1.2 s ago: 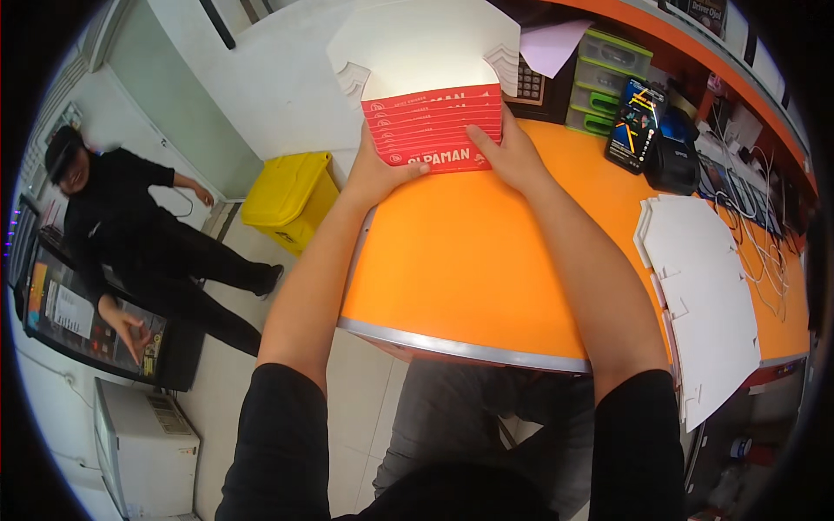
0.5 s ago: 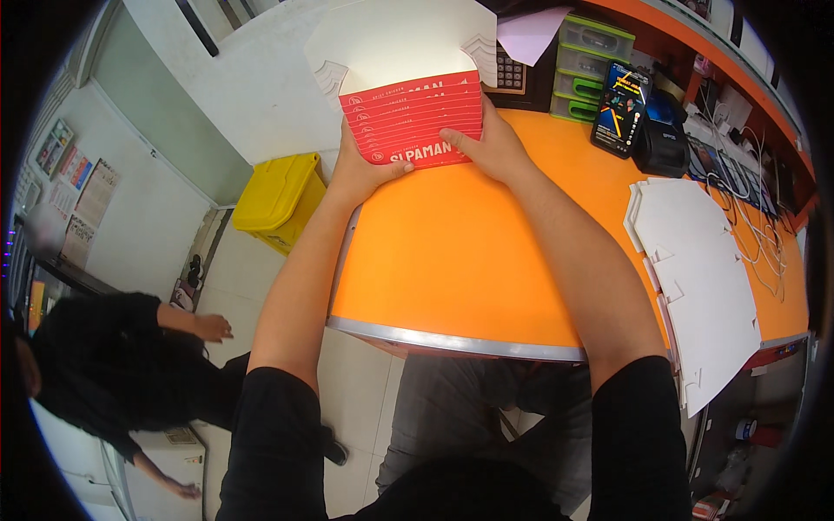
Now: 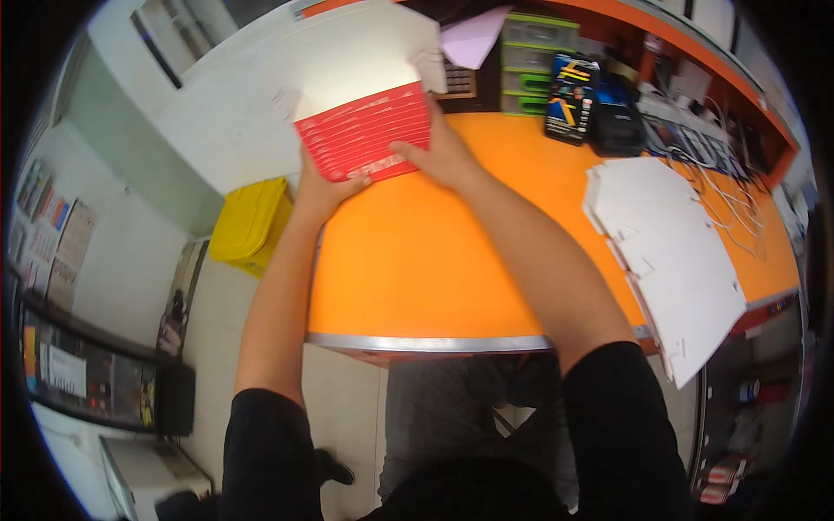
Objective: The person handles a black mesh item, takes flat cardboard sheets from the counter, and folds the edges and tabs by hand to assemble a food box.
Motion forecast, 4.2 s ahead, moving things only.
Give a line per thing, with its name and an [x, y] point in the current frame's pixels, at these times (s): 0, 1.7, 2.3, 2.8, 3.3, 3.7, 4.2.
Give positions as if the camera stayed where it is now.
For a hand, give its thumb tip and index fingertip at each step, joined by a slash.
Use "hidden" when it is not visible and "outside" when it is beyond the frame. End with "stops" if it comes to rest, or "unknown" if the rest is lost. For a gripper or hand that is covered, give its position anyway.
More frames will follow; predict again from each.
stack of red food boxes: [362, 104] hidden [339, 115] [363, 127] stops
black mesh pouch: hidden hidden outside outside outside [508, 512] outside
right hand: [391, 148]/[431, 90] outside outside outside outside/[517, 499] outside/[547, 517] outside

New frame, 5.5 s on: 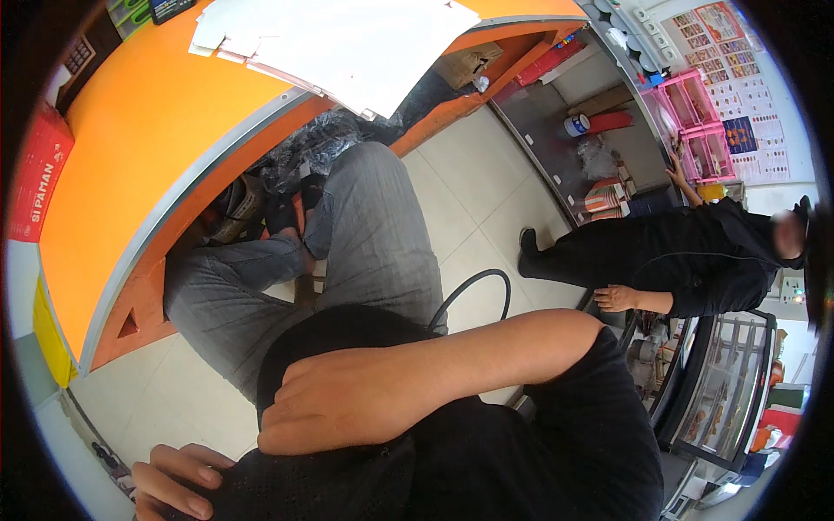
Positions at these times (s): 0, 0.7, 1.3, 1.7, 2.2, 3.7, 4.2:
black mesh pouch: [313, 485] [313, 484] [312, 481] [313, 481] [319, 481] [351, 450] [391, 331]
left hand: outside outside outside outside outside [286, 494]/[247, 482] [371, 306]/[398, 281]
right hand: [305, 447]/[281, 442] [311, 446]/[284, 440] [311, 444]/[284, 437] [313, 441]/[283, 436] [317, 444]/[287, 438] [361, 396]/[319, 394] [450, 329]/[430, 299]

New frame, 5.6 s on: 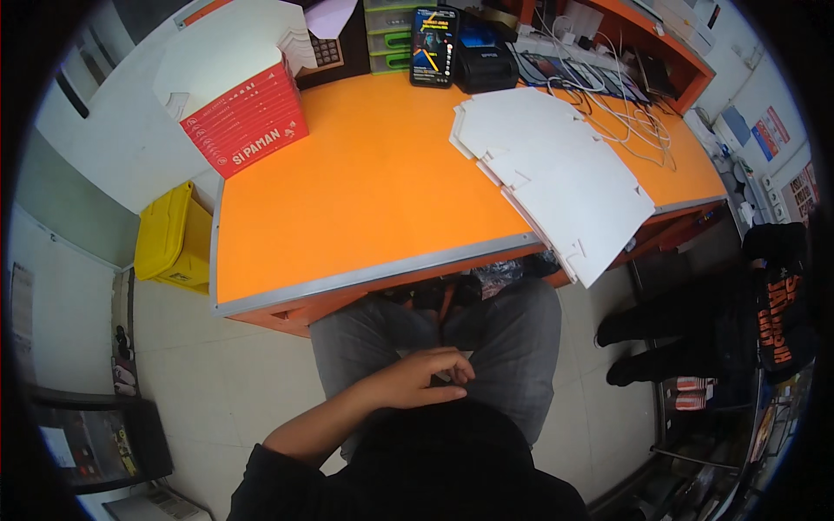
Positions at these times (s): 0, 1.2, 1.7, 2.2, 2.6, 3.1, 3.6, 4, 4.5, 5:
black mesh pouch: [443, 423] [452, 423] [440, 417] [424, 418] [434, 417] [442, 420] hidden hidden hidden hidden
left hand: [462, 397]/[469, 381] [457, 411]/[454, 400] [412, 410]/[407, 402] [375, 422]/[377, 413] [379, 416]/[378, 411] [383, 410]/[381, 406] [381, 405]/[378, 399] [396, 395]/[392, 386] [390, 380]/[386, 370] [389, 378]/[386, 367]
right hand: [534, 489]/[529, 493] [514, 434]/[513, 430] [481, 411]/[480, 406] [478, 405]/[476, 402] [481, 400]/[480, 394] [503, 408]/[500, 401] [541, 244]/[563, 213] [537, 215]/[554, 191] [534, 209]/[551, 190] [528, 204]/[541, 181]

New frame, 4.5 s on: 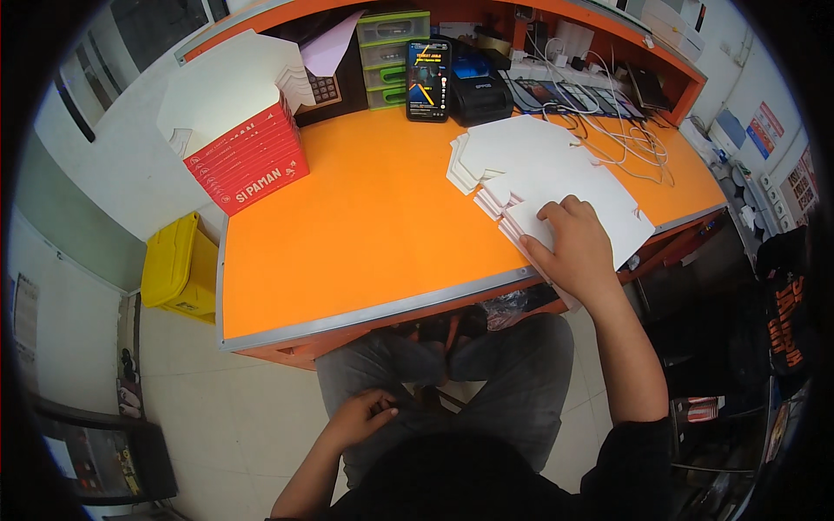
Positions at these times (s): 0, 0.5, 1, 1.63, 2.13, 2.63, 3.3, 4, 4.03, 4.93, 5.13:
left hand: [395, 413]/[391, 403] [394, 411]/[391, 400] [390, 406]/[390, 397] [385, 400]/[387, 391] stops
right hand: [532, 241]/[548, 220] [525, 236]/[537, 213] [510, 222]/[517, 199] [507, 224]/[517, 199] [514, 224]/[521, 205] [517, 223]/[524, 206] [521, 223]/[525, 204] [521, 225]/[526, 207] [523, 225]/[530, 208] [501, 224]/[511, 207] [500, 224]/[511, 207]

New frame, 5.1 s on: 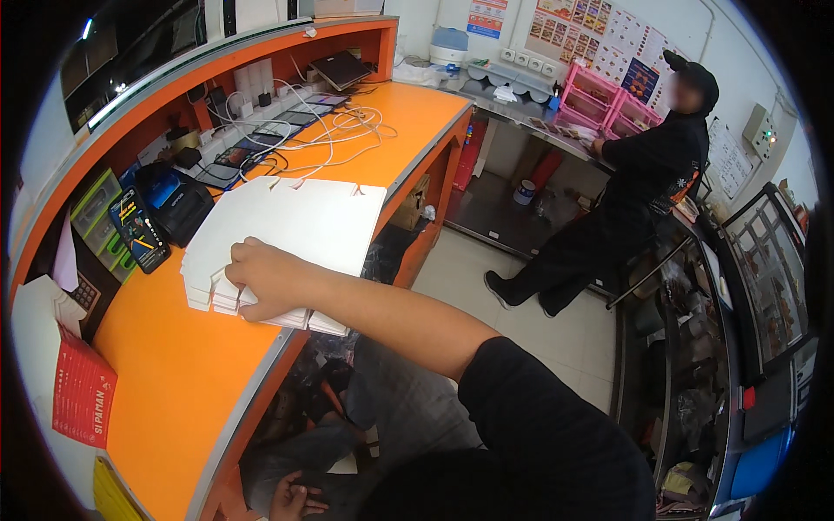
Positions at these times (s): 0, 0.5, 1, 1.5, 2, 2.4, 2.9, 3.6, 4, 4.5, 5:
flat white cardboard sheets: [287, 245] [288, 245] [283, 249] [277, 247] [276, 250] [281, 253] [293, 248] [289, 244] [293, 247] [318, 301] [318, 301]
left hand: [303, 486]/[303, 475] [300, 486]/[297, 474] [308, 487]/[304, 473] [306, 486]/[303, 473] [307, 486]/[302, 473] [307, 486]/[303, 475] [307, 486]/[302, 474] [302, 486]/[300, 475] [304, 486]/[300, 475] [400, 483]/[400, 472] outside
right hand: [249, 310]/[247, 289] [248, 305]/[247, 288] [253, 301]/[254, 279] [254, 301]/[250, 277] [250, 303]/[252, 281] [257, 319]/[255, 293] [265, 317]/[261, 298] [254, 321]/[246, 310] [258, 347]/[242, 323] [548, 497]/[532, 491] [539, 457]/[535, 454]

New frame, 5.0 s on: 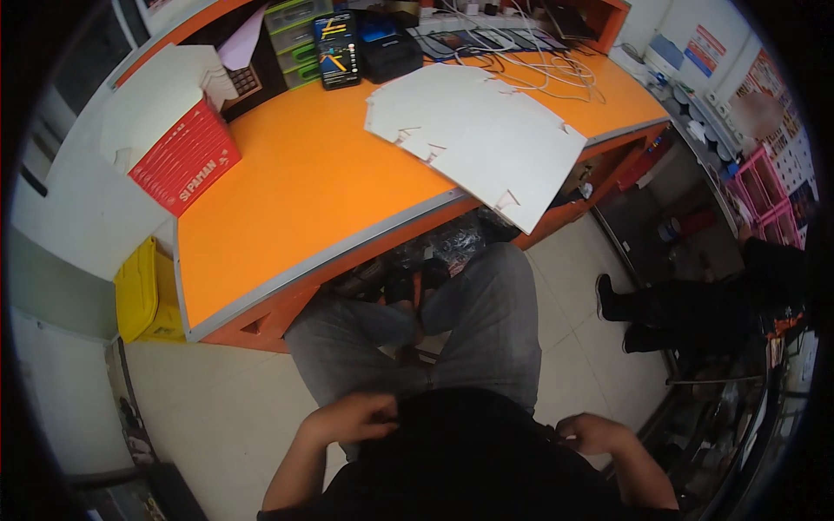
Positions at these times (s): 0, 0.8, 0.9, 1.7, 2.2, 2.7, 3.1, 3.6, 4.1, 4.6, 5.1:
black mesh pouch: [469, 417] [421, 422] [418, 415] [429, 390] [428, 390] [427, 399] [432, 411] [430, 403] [424, 400] [431, 401] [434, 410]
left hand: [392, 430]/[392, 418] [398, 412]/[417, 370] [400, 413]/[419, 367] [402, 389]/[400, 325] [393, 388]/[384, 330] [388, 399]/[381, 345] [389, 428]/[376, 353] [396, 415]/[377, 346] [389, 392]/[380, 347] [395, 381]/[392, 346] [397, 424]/[378, 366]
right hand: [558, 450]/[556, 445] [350, 379]/[355, 361] [421, 331]/[414, 307] [495, 437]/[463, 412] [498, 383]/[475, 364] [475, 413]/[455, 346] [486, 417]/[466, 354] [473, 405]/[445, 365] [471, 403]/[448, 365] [486, 414]/[454, 349] [489, 414]/[463, 355]

